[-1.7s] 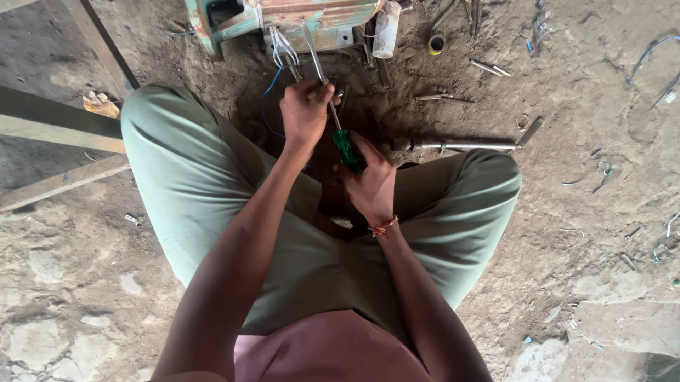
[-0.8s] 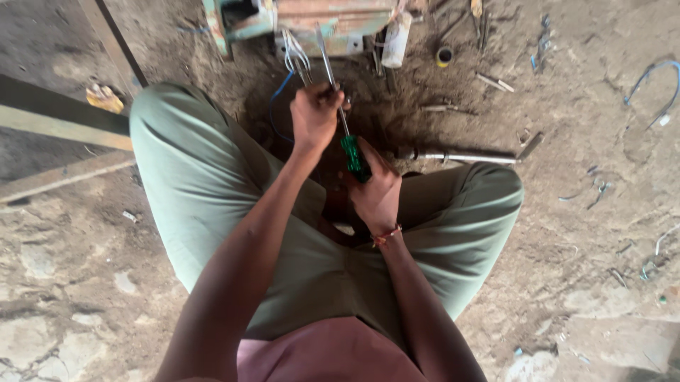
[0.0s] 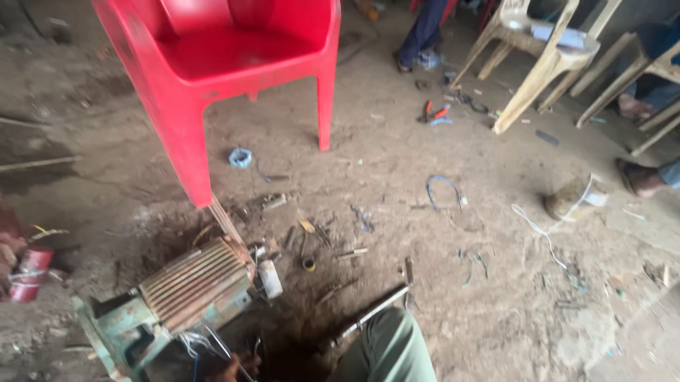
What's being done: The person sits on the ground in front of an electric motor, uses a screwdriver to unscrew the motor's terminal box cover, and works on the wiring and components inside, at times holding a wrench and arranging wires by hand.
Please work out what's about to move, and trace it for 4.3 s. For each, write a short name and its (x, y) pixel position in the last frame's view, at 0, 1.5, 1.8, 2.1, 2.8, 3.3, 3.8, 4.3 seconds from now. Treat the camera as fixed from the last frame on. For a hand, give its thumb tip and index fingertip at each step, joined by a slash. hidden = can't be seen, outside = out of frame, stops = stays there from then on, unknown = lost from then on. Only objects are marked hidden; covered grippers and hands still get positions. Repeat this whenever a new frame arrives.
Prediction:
green-handled screwdriver: (236, 361) (254, 345) (265, 350) (268, 355) (275, 346) (277, 341) (275, 334) (286, 334)
left hand: (255, 335)/(251, 333) (278, 329)/(271, 338) (290, 345)/(276, 361) (282, 361)/(280, 355) (295, 364)/(294, 361) (299, 353)/(299, 354) (302, 341)/(283, 369) (288, 341)/(288, 333)

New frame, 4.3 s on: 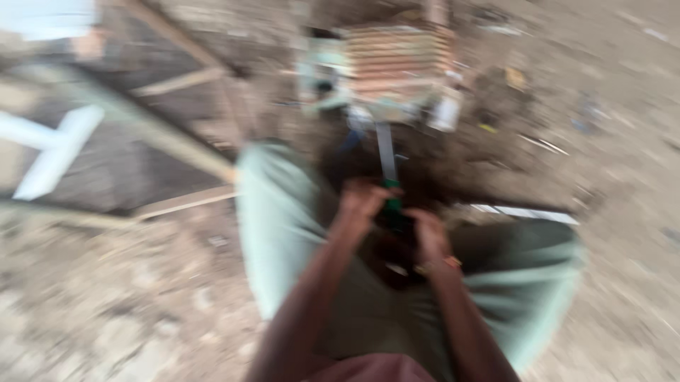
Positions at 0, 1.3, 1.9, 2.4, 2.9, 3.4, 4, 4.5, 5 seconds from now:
green-handled screwdriver: (390, 175) (403, 133) (395, 152) (398, 157) (399, 159) (388, 166) (386, 159) (396, 157) (414, 155)
left hand: (390, 182)/(393, 175) (421, 137)/(414, 144) (407, 162)/(390, 163) (411, 178)/(391, 178) (402, 174)/(398, 178) (395, 173)/(388, 173) (404, 145)/(385, 113) (408, 174)/(394, 175) (427, 168)/(412, 175)
right hand: (417, 214)/(406, 204) (403, 172)/(411, 164) (403, 199)/(412, 187) (396, 203)/(406, 188) (404, 202)/(414, 185) (396, 201)/(411, 189) (386, 208)/(403, 188) (407, 204)/(406, 187) (420, 206)/(417, 204)

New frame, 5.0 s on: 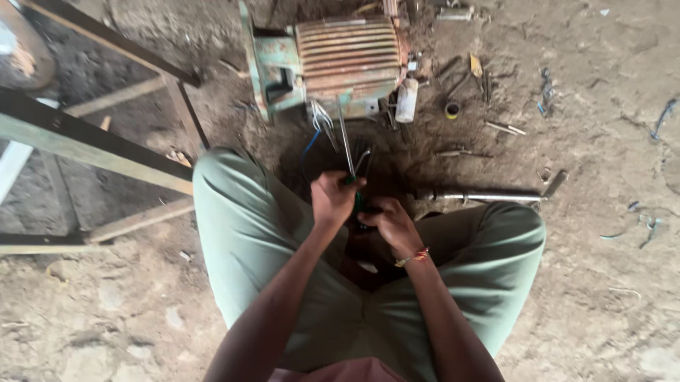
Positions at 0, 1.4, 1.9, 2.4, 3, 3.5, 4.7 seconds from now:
green-handled screwdriver: (351, 166) (349, 169) (366, 174) (360, 173) (354, 156) (355, 147) (353, 144)
left hand: (363, 179)/(349, 188) (368, 184)/(350, 189) (378, 175)/(372, 172) (364, 164)/(361, 178) (359, 152)/(356, 153) (360, 145)/(358, 146) (358, 140)/(355, 149)
right hand: (364, 218)/(361, 216) (358, 215)/(367, 208) (364, 197)/(360, 196) (343, 230)/(344, 218) (354, 215)/(362, 203) (355, 209)/(363, 192) (353, 205)/(360, 191)

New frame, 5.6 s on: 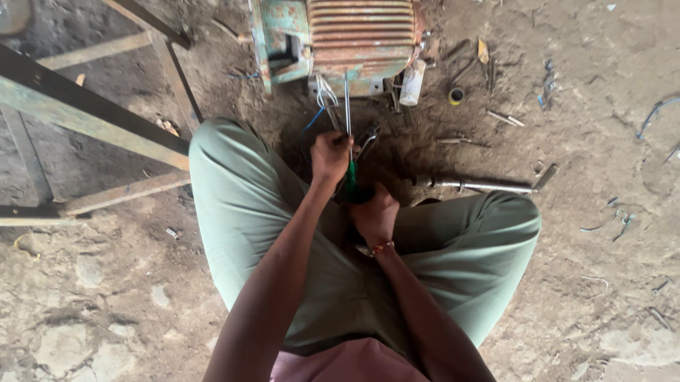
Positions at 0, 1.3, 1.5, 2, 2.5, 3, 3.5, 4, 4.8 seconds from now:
green-handled screwdriver: (350, 142) (371, 156) (374, 151) (365, 167) (392, 175) (394, 165) (402, 160) (422, 136) (427, 112)
left hand: (354, 135)/(353, 140) (368, 170)/(366, 168) (371, 171)/(371, 165) (358, 172)/(351, 171) (372, 161)/(365, 156) (375, 175)/(364, 163) (363, 171)/(357, 160) (378, 148)/(378, 140) (378, 142)/(375, 145)
right hand: (351, 196)/(365, 188) (371, 196)/(374, 184) (368, 198)/(372, 185) (348, 198)/(351, 198) (368, 192)/(367, 195) (365, 190)/(364, 191) (351, 205)/(361, 189) (390, 168)/(402, 158) (391, 157)/(400, 155)

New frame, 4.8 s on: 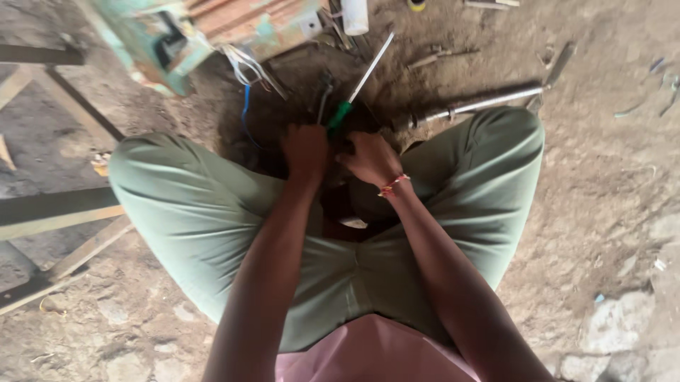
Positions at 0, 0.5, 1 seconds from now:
green-handled screwdriver: (358, 89) (355, 122) (355, 122)
steel wrench: (322, 108) (344, 122) (404, 142)
left hand: (318, 136)/(318, 139) (328, 157)/(329, 155) (362, 182)/(359, 176)
right hand: (334, 157)/(347, 146) (342, 142)/(355, 145) (428, 120)/(395, 110)

